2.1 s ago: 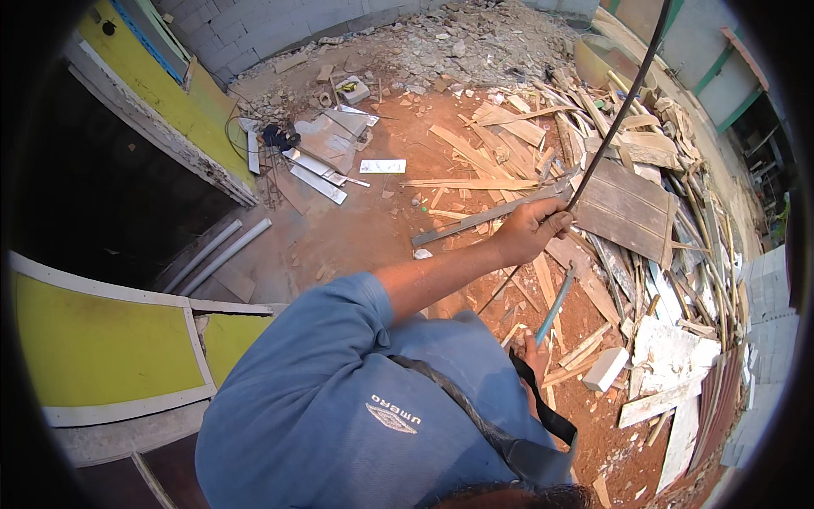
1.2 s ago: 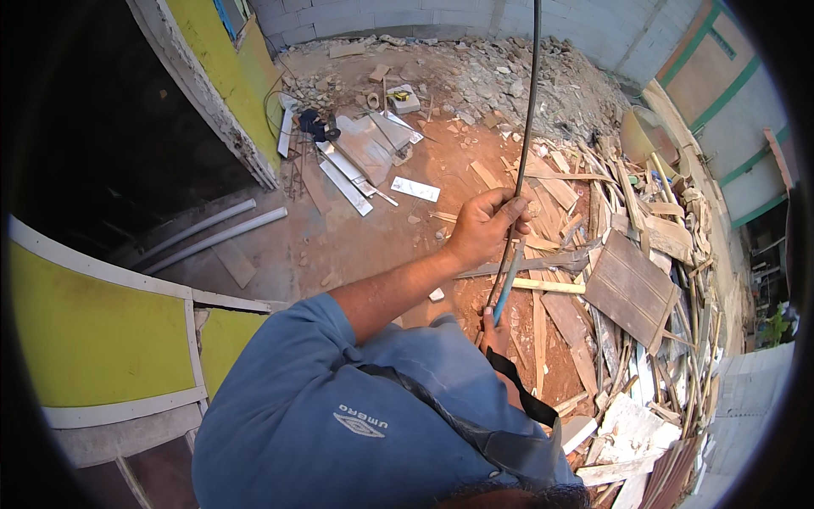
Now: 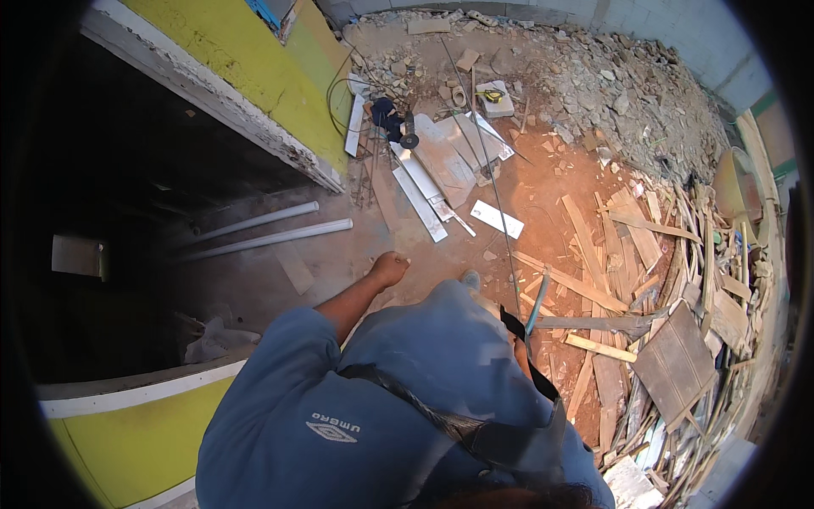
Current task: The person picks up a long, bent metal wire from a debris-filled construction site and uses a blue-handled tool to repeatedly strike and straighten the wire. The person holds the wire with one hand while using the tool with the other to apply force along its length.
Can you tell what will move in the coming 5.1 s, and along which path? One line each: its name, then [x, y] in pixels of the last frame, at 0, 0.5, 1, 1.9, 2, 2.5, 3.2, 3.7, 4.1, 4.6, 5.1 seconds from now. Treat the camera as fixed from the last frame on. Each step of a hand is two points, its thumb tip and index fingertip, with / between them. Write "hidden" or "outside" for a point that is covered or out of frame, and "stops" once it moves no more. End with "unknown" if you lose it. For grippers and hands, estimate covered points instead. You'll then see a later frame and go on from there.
blue-handled bending tool: [538, 303] [541, 267] [523, 236] [524, 239] [525, 236] [522, 220] [534, 241] [490, 359] [493, 376] [543, 377] [546, 358]
long bent metal wire: [328, 97] [328, 97] [328, 97] [323, 105] [317, 99] [306, 81] [291, 52] [219, 53] [228, 86] [442, 399] [509, 354]
left hand: [410, 263]/[405, 265] [350, 295]/[346, 305] [333, 189]/[330, 196] [331, 124]/[331, 125] [324, 119]/[324, 119] [303, 99]/[307, 104] [254, 92]/[259, 105] [139, 93]/[146, 104] [173, 104]/[184, 105] [440, 363]/[439, 347] [474, 357]/[481, 332]
right hand: [519, 325]/[519, 329] [527, 277]/[526, 283] [511, 246]/[511, 250] [512, 249]/[512, 252] [512, 248]/[513, 251] [513, 236]/[513, 238] [517, 262]/[517, 264] [467, 365]/[466, 366] [467, 381]/[466, 381] [499, 400]/[500, 392] [500, 375]/[501, 372]

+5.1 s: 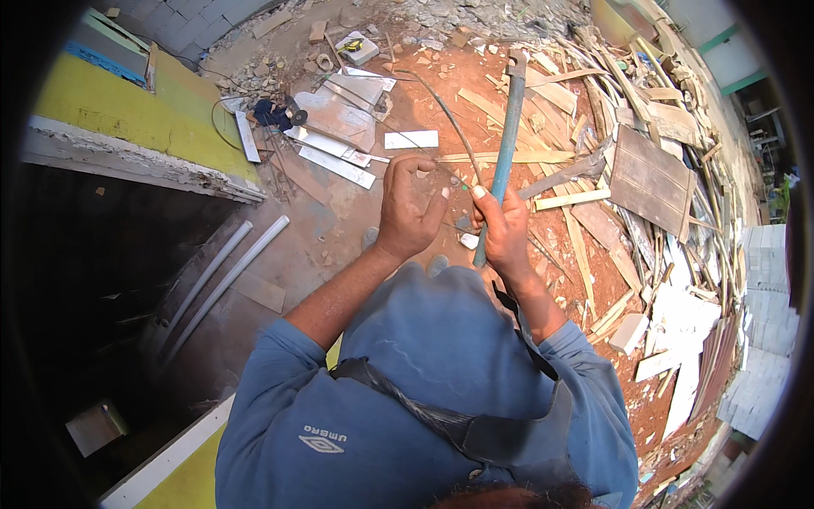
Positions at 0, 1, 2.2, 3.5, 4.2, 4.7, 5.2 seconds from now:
blue-handled bending tool: [506, 150] [451, 175] [487, 228] [496, 240] [495, 240] [469, 218] [464, 209]
long bent metal wire: [455, 123] [416, 159] [426, 148] [440, 156] [452, 156] [438, 149] [425, 143]
left hand: [441, 192]/[430, 161] [445, 250]/[443, 245] [450, 228]/[450, 222] [474, 214]/[469, 227] [471, 208]/[468, 224] [446, 185]/[446, 202] [443, 186]/[445, 204]
right hand: [476, 193]/[477, 194] [443, 216]/[444, 199] [509, 276]/[515, 254] [514, 285]/[514, 268] [510, 296]/[518, 290] [476, 264]/[485, 263] [475, 254]/[480, 245]

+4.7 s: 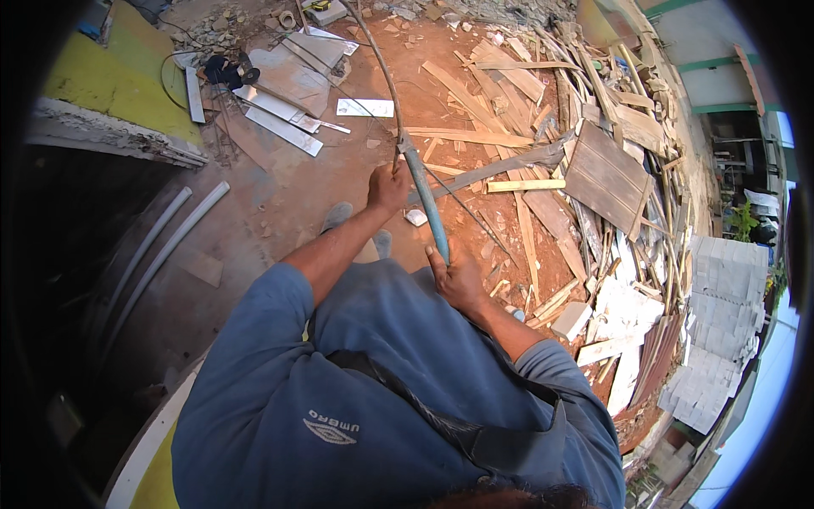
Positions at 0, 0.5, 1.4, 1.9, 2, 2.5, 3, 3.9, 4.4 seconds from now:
blue-handled bending tool: [426, 201] [423, 192] [464, 211] [458, 233] [465, 228] [475, 230] [475, 238] [441, 203] [499, 212]
long bent metal wire: [398, 121] [384, 113] [405, 123] [371, 158] [391, 152] [427, 145] [430, 143] [413, 119] [440, 127]
left hand: [402, 161]/[400, 179] [399, 162]/[398, 181] [423, 190]/[412, 208] [417, 180]/[414, 202] [422, 191]/[413, 208] [440, 186]/[427, 209] [441, 184]/[426, 212] [418, 157]/[414, 181] [440, 175]/[430, 197]
right hand: [431, 252]/[440, 251] [432, 243]/[436, 232] [480, 281]/[491, 284] [488, 287]/[500, 294] [494, 285]/[506, 295] [492, 299]/[500, 315] [484, 297]/[495, 306] [440, 253]/[445, 264] [503, 280]/[514, 294]

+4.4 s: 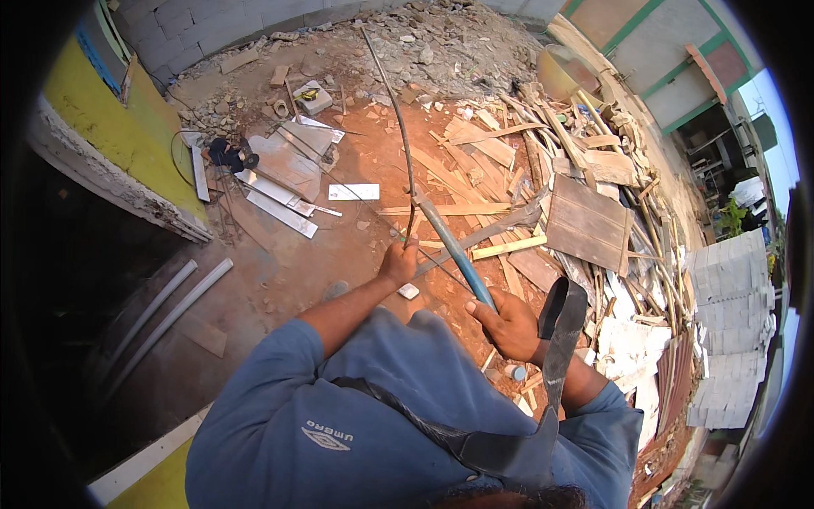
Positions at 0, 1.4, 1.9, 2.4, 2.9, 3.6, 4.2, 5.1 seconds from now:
blue-handled bending tool: [455, 251] [424, 247] [468, 235] [475, 242] [490, 254] [476, 249] [467, 223] [535, 230]
long bent metal wire: [412, 197] [400, 185] [415, 198] [423, 201] [440, 204] [436, 192] [429, 177] [455, 195]
left hand: [416, 237]/[410, 259] [409, 209]/[409, 218] [423, 220]/[416, 241] [446, 200]/[429, 222] [462, 209]/[441, 233] [447, 209]/[437, 221] [448, 181]/[431, 202] [471, 207]/[451, 230]
right hand: [467, 305]/[482, 318] [427, 295]/[432, 301] [480, 298]/[492, 311] [489, 306]/[499, 318] [502, 325]/[509, 333] [477, 313]/[482, 325] [470, 286]/[472, 297] [551, 307]/[555, 329]

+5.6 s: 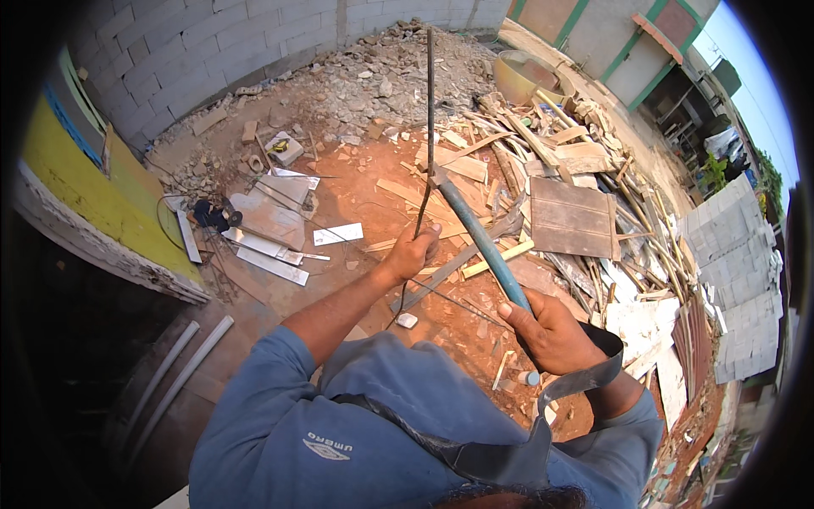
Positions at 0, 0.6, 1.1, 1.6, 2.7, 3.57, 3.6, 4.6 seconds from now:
blue-handled bending tool: [483, 242] [454, 240] [452, 235] [460, 242] [383, 313] [376, 307] [375, 306] [351, 299]
long bent metal wire: [421, 214] [409, 214] [407, 209] [404, 217] [376, 195] [378, 194] [377, 193] [342, 223]
left hand: [438, 228]/[425, 248] [420, 216]/[415, 241] [423, 211]/[415, 236] [418, 219]/[411, 231] [381, 173]/[387, 192] [383, 170]/[388, 194] [382, 170]/[387, 194] [360, 213]/[347, 229]
right hand: [504, 307]/[514, 326] [462, 300]/[468, 305] [457, 296]/[460, 294] [477, 307]/[471, 323] [379, 339]/[387, 356] [366, 334]/[374, 345] [366, 332]/[374, 344] [349, 326]/[354, 329]

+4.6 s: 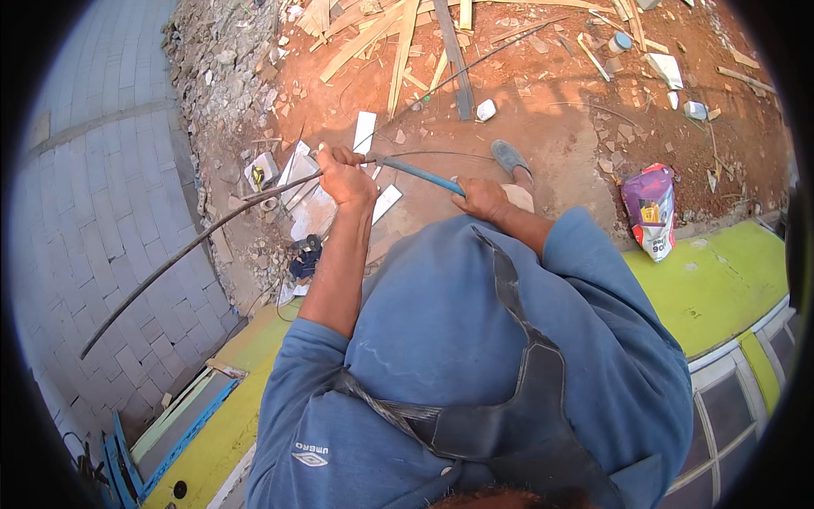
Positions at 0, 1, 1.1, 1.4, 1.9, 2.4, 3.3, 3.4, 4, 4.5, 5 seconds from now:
blue-handled bending tool: [426, 177] [468, 162] [461, 164] [457, 161] [451, 162] [446, 167] [443, 159] [447, 158] [411, 70] [505, 27] [582, 19]
long bent metal wire: [324, 172] [291, 142] [294, 144] [292, 148] [296, 157] [290, 153] [294, 131] [298, 131] [350, 97] [408, 42] [455, 28]
left hand: [320, 144]/[334, 168] [259, 141]/[294, 137] [263, 143]/[299, 142] [262, 150]/[302, 156] [258, 165]/[313, 162] [263, 161]/[308, 159] [273, 137]/[316, 131] [274, 137]/[318, 133] [332, 102]/[378, 117] [391, 52]/[435, 79] [443, 42]/[476, 75]
right hand: [455, 196]/[462, 190] [489, 191]/[505, 193] [485, 192]/[502, 194] [482, 188]/[499, 190] [485, 180]/[508, 185] [472, 194]/[488, 189] [472, 198]/[482, 190] [475, 191]/[486, 182] [523, 133]/[516, 87] [620, 132]/[605, 85] [676, 114]/[653, 83]

